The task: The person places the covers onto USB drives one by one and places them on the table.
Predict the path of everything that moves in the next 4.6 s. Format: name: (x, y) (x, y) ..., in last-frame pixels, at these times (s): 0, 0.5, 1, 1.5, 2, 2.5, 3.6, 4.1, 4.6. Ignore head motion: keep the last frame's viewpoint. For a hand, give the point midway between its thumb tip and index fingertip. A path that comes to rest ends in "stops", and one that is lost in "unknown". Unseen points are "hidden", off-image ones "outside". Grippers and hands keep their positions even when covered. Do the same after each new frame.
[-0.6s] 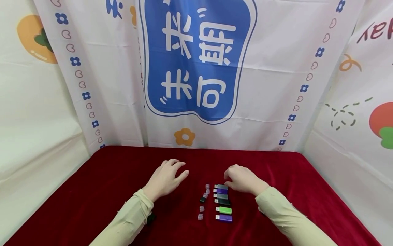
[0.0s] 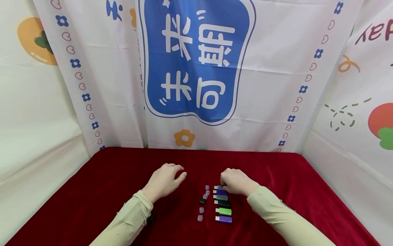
gray USB drive: (220, 187) (220, 188) (220, 187) (220, 184) (223, 183) (227, 180) (231, 177) stops
left hand: (180, 172) (179, 174) (180, 175) (179, 177) (184, 177) (191, 178) (199, 180) (201, 186) (202, 187)
right hand: (219, 187) (218, 188) (219, 187) (219, 185) (222, 185) (224, 184) (227, 181) stops

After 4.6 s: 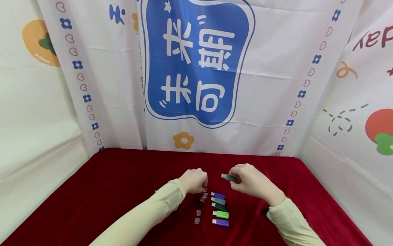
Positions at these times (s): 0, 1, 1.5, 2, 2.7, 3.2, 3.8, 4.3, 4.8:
clear USB cap: (206, 190) hidden hidden hidden (203, 175) (205, 179) (207, 180) (209, 181) (210, 184)
left hand: (200, 189) (201, 191) (200, 186) (198, 183) (199, 178) (200, 181) (202, 183) (204, 184) (204, 187)

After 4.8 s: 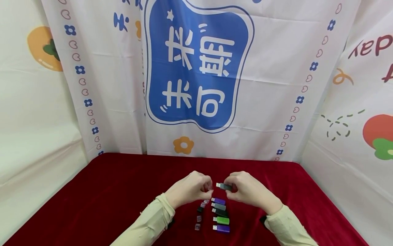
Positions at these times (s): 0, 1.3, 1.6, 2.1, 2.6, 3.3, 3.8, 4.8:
clear USB cap: (211, 188) (212, 187) (213, 188) (214, 180) (214, 180) (214, 181) (215, 182) (214, 190)
left hand: (205, 191) (207, 190) (208, 190) (210, 183) (209, 183) (210, 185) (206, 184) (197, 183)

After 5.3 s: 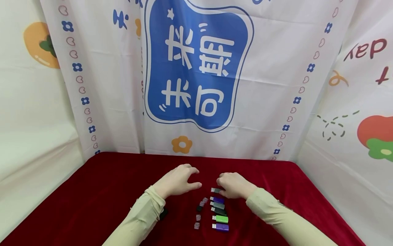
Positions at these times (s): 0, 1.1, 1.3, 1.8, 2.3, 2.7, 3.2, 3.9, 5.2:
purple USB drive: (217, 200) (217, 200) (217, 200) (217, 200) (216, 201) (217, 201) (216, 201) (218, 190) (232, 183)
left hand: (194, 179) (193, 183) (193, 184) (193, 185) (193, 185) (193, 185) (193, 185) (193, 186) (198, 189)
right hand: (216, 191) (213, 199) (213, 200) (215, 200) (215, 199) (216, 200) (214, 201) (215, 192) (226, 187)

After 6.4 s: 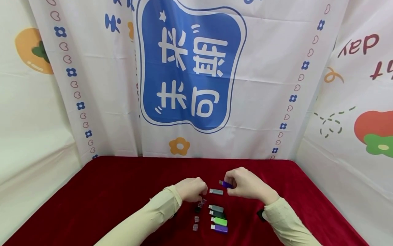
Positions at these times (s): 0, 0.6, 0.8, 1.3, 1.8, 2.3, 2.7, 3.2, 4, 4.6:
clear USB cap: (203, 201) (203, 201) hidden hidden hidden hidden (199, 178) (199, 177) (199, 180) (201, 181)
left hand: (197, 197) (198, 201) (198, 201) (198, 202) (197, 198) (197, 188) (194, 179) (196, 178) (196, 181) (198, 182)

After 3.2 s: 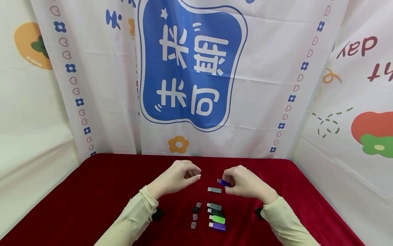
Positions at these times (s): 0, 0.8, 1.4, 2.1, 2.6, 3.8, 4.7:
clear USB cap: (199, 175) (199, 178) (201, 178) (203, 180) (206, 183) (208, 185) (208, 186)
left hand: (195, 176) (195, 179) (197, 180) (200, 182) (203, 184) (204, 186) (204, 187)

